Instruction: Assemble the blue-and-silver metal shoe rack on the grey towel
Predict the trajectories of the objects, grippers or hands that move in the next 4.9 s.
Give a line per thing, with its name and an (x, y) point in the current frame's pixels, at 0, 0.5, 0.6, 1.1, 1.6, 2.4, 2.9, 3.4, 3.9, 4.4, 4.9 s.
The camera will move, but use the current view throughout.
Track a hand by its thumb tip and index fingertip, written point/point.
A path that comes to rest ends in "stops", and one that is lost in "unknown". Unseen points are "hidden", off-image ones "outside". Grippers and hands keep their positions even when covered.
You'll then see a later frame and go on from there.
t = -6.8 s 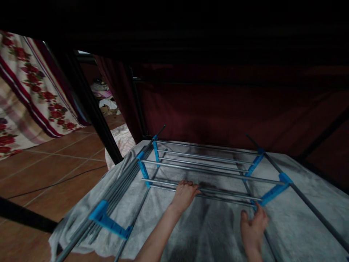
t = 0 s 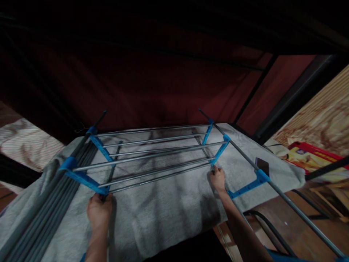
left hand: (112, 193)/(108, 196) (110, 196)/(109, 195) (110, 196)/(109, 195) (109, 196)/(107, 193) (109, 196)/(110, 195) (111, 196)/(112, 196) (137, 189)/(139, 182) (137, 187)/(140, 182) (137, 188)/(140, 185) stops
right hand: (215, 174)/(215, 168) (216, 176)/(217, 172) (214, 177)/(217, 172) (172, 181)/(167, 179) (172, 181)/(166, 180) (172, 182)/(167, 180) (171, 180)/(166, 176) (217, 177)/(216, 170) (217, 171)/(216, 169) stops

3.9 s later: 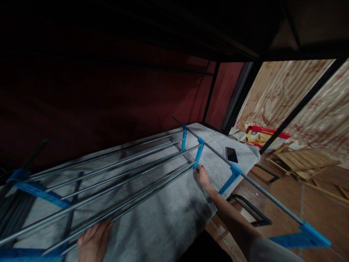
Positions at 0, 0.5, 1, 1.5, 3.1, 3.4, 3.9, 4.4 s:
left hand: (109, 228)/(113, 221) (108, 228)/(112, 224) (109, 229)/(112, 224) (108, 227)/(112, 220) outside outside outside outside
right hand: (197, 171)/(195, 169) (195, 172)/(194, 170) (195, 172)/(194, 171) (193, 173)/(197, 170) (189, 176)/(189, 172) stops

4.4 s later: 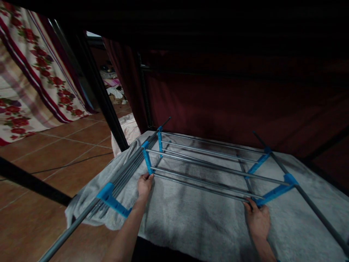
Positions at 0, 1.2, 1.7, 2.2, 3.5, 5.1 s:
blue-and-silver metal shoe rack: (205, 168) (197, 166) (198, 160) (205, 162) (208, 172) (210, 172)
right hand: (246, 203)/(249, 200) (246, 202)/(247, 196) (262, 206)/(257, 202) (264, 183)/(262, 185) unknown

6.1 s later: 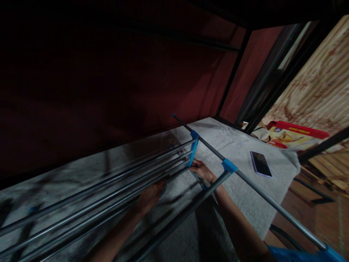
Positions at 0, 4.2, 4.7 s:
blue-and-silver metal shoe rack: (158, 201) (138, 218) (140, 214)
right hand: (188, 170)/(185, 166) (200, 167)/(196, 164) (205, 162)/(197, 164)

